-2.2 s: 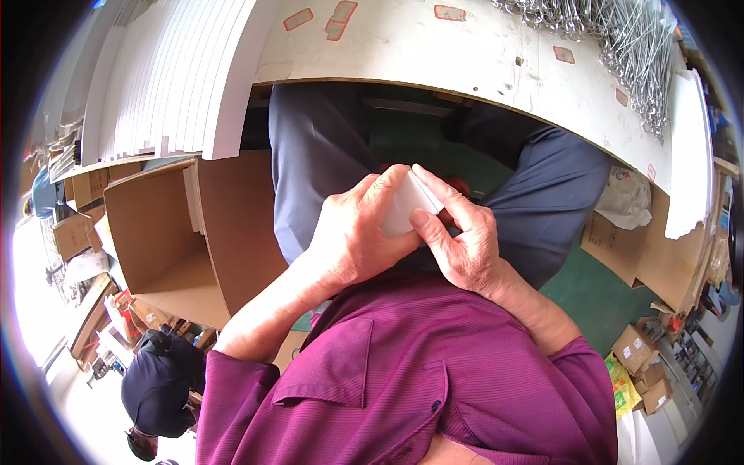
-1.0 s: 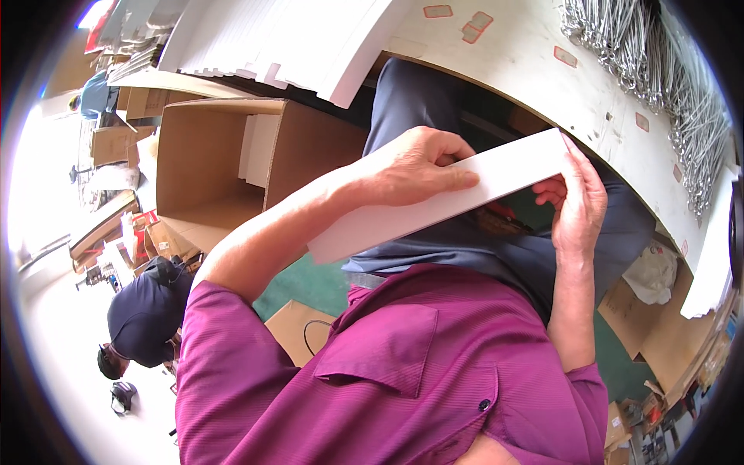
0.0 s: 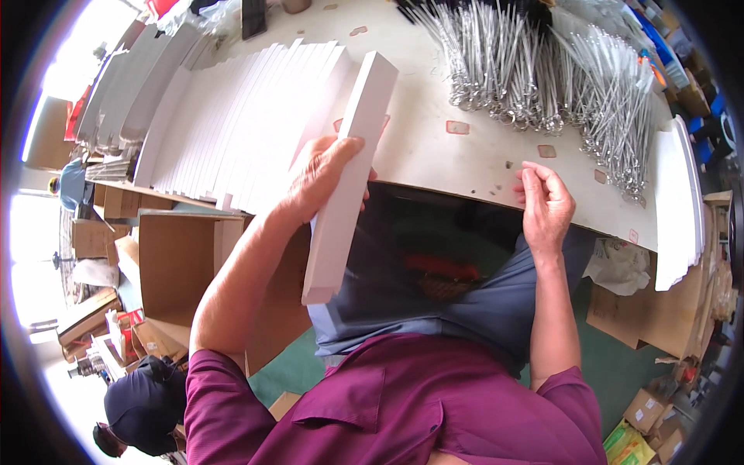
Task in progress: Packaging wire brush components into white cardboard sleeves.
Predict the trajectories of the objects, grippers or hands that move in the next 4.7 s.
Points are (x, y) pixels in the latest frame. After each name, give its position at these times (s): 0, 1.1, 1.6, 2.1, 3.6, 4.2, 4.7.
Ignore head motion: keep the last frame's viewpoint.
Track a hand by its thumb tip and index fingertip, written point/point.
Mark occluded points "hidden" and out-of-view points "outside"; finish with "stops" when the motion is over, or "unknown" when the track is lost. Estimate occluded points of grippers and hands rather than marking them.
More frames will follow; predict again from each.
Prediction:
long white cardboard sleeve box: (348, 177) (372, 100) stops
black-bristled wire brush set: hidden (461, 92) (425, 46) (450, 20) (625, 184) (623, 181) (628, 170)
white-bristled wire brush set on a ring: hidden hidden hidden hidden hidden (581, 128) (582, 97)
left hand: (361, 138)/(367, 159) (456, 102)/(457, 96) (443, 51)/(443, 51) (412, 49)/(424, 60) (571, 151)/(561, 135) (573, 140)/(568, 134) (582, 106)/(578, 106)
right hand: (526, 171)/(523, 165) (512, 178)/(515, 177) (513, 169)/(514, 162) (455, 78)/(461, 67) (617, 188)/(599, 185) (613, 188)/(594, 186) (622, 169)/(605, 168)

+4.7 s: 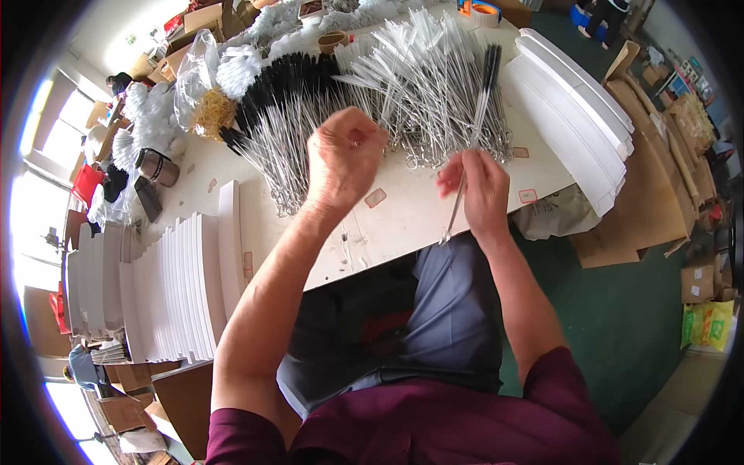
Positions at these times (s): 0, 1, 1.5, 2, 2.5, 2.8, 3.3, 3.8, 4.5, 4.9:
black-bristled wire brush set: (474, 143) (309, 187) (265, 201) (254, 206) (269, 256) (282, 254) (295, 290) (292, 289) (286, 290) (344, 269)
white-bristled wire brush set on a ring: (372, 126) (266, 307) (264, 331) (214, 332) (283, 305) (297, 308) (306, 306) (302, 301) (293, 295) (348, 274)
left hand: (379, 133)/(374, 137) (175, 226)/(198, 230) (222, 286)/(234, 285) (134, 282)/(150, 269) (213, 268)/(219, 259) (222, 267)/(232, 260) (216, 250)/(227, 245) (219, 256)/(226, 249) (218, 270)/(220, 264) (254, 290)/(234, 272)
right hand: (465, 149)/(449, 161) (337, 210)/(327, 224) (306, 246)/(307, 257) (275, 238)/(280, 252) (297, 281)/(298, 300) (317, 289)/(317, 304) (343, 311)/(338, 324) (340, 316)/(335, 325) (328, 317)/(321, 303) (365, 294)/(358, 286)

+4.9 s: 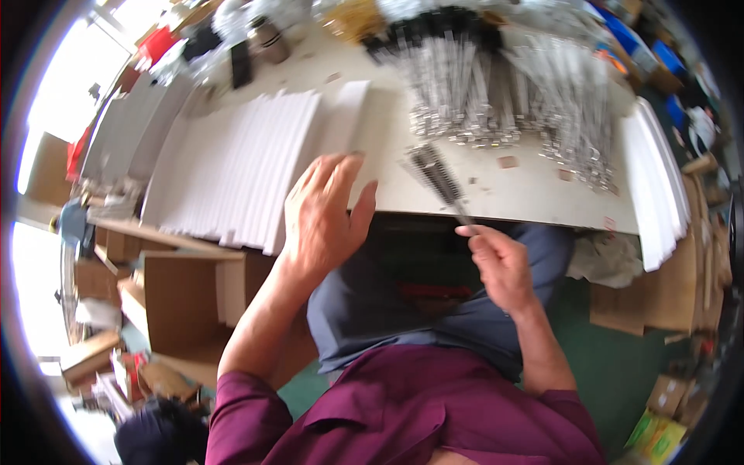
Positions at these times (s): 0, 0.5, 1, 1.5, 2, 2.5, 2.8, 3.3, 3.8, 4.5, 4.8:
long white cardboard sleeve box: (339, 134) (344, 155) (344, 191) (333, 162) (368, 166) (343, 165) (336, 168) (334, 177) (318, 180) (351, 207) (376, 247)
black-bristled wire brush set: (458, 209) (463, 206) (417, 222) (448, 239) (443, 246) (437, 270) (427, 269) (425, 255) (433, 246) (441, 253) (444, 255)
white-bristled wire brush set on a ring: (460, 215) (465, 215) (421, 228) (446, 246) (443, 252) (435, 274) (427, 274) (425, 263) (438, 254) (439, 262) (439, 265)
left hand: (364, 189)/(356, 161) (343, 211)/(326, 192) (367, 222)/(376, 222) (357, 168)/(368, 185) (375, 188)/(379, 187) (364, 174)/(373, 170) (354, 174)/(368, 170) (362, 189)/(380, 189) (348, 184)/(373, 185) (394, 220)/(414, 216) (424, 329)/(424, 296)
right hand: (471, 239)/(461, 231) (472, 233)/(459, 229) (435, 245)/(427, 244) (466, 272)/(454, 264) (462, 277)/(453, 271) (460, 297)/(453, 291) (457, 297)/(447, 297) (445, 283)/(437, 284) (452, 274)/(454, 252) (423, 259)/(424, 237) (443, 261)/(442, 253)

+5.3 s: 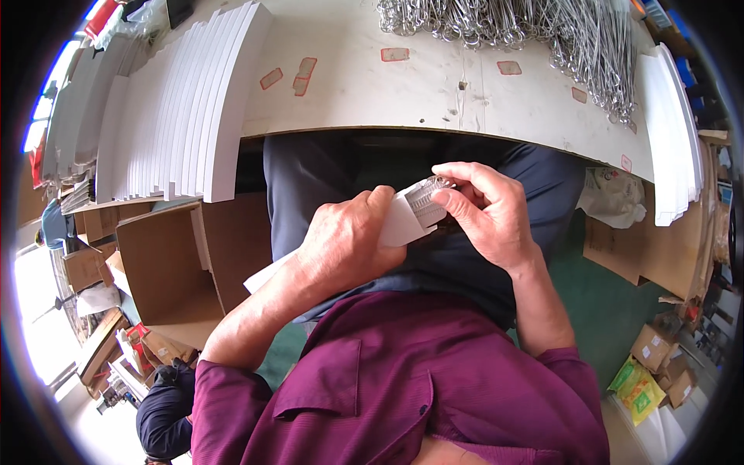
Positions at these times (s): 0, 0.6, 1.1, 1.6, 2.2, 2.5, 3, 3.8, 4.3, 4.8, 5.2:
long white cardboard sleeve box: (389, 224) (402, 213) (392, 215) (390, 219) (383, 230) (385, 231) (385, 229) (397, 241) (392, 240) (380, 235) (345, 219)
left hand: (391, 238)/(387, 204) (404, 235)/(383, 204) (410, 235)/(378, 184) (416, 237)/(377, 193) (402, 233)/(376, 196) (400, 241)/(371, 177) (407, 240)/(382, 183) (407, 260)/(390, 217) (405, 256)/(382, 210) (400, 252)/(377, 204) (346, 216)/(342, 199)
right hand: (434, 197)/(435, 177) (408, 219)/(408, 192) (414, 226)/(401, 215) (409, 224)/(404, 218) (398, 233)/(387, 210) (386, 235)/(379, 215) (383, 229)/(385, 222) (407, 219)/(409, 222) (393, 241)/(393, 210) (387, 240)/(383, 201) (436, 146)/(431, 127)

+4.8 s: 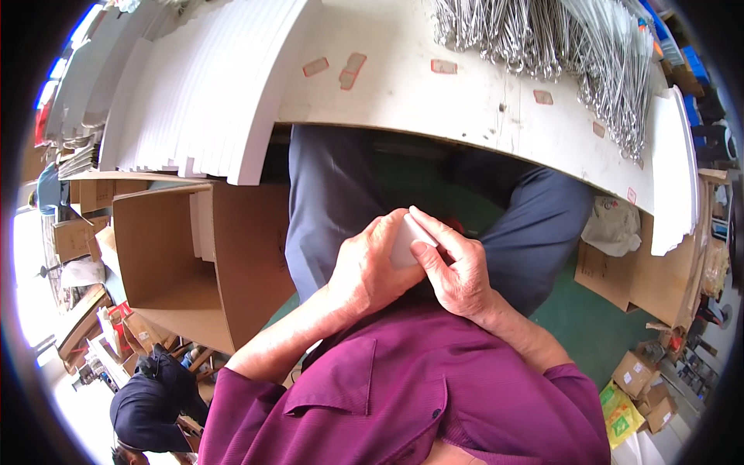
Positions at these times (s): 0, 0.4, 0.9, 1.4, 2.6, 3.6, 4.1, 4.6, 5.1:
long white cardboard sleeve box: (408, 241) (376, 221) (340, 90) (250, 110) (126, 105) (128, 93) hidden hidden hidden
left hand: (423, 260)/(406, 210) (379, 218)/(374, 201) (345, 50)/(345, 52) (256, 47)/(251, 49) (135, 96)/(131, 90) (137, 85)/(127, 77) (343, 70)/(341, 49) (378, 77)/(379, 62) (374, 76)/(375, 62)
right hand: (416, 246)/(416, 208) (475, 162)/(471, 144) (509, 118)/(508, 113) (515, 118)/(514, 113) (525, 125)/(526, 120) (512, 125)/(514, 121) (501, 125)/(504, 122) (645, 216)/(665, 203) (645, 221)/(663, 214)

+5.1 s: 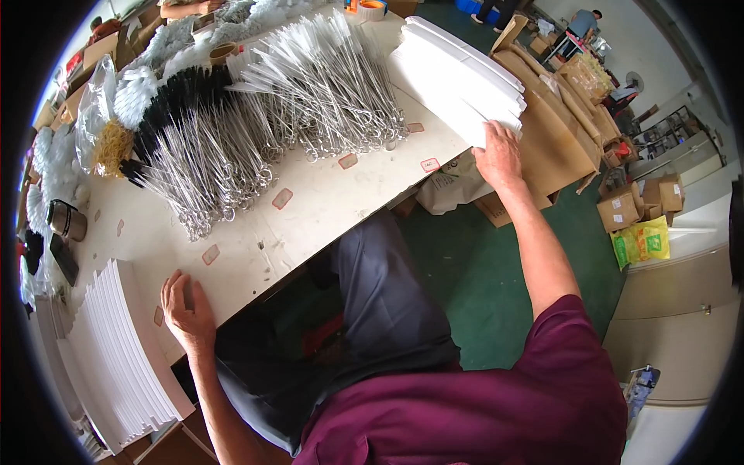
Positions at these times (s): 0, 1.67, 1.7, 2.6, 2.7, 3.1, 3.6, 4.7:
long white cardboard sleeve blank: (456, 84) (259, 324) (258, 329) (257, 348) (256, 349) (261, 349) stops
left hand: (191, 286)/(184, 277) (284, 320)/(260, 288) (285, 321)/(262, 289) (293, 336)/(274, 298) (293, 337)/(275, 298) (298, 342)/(278, 304) stops
right hand: (477, 147)/(485, 123) (334, 286)/(323, 252) (334, 287)/(324, 253) (323, 294)/(326, 288) (323, 293)/(327, 292) (328, 286)/(330, 298) (336, 287)/(336, 267) (328, 319)/(304, 286)

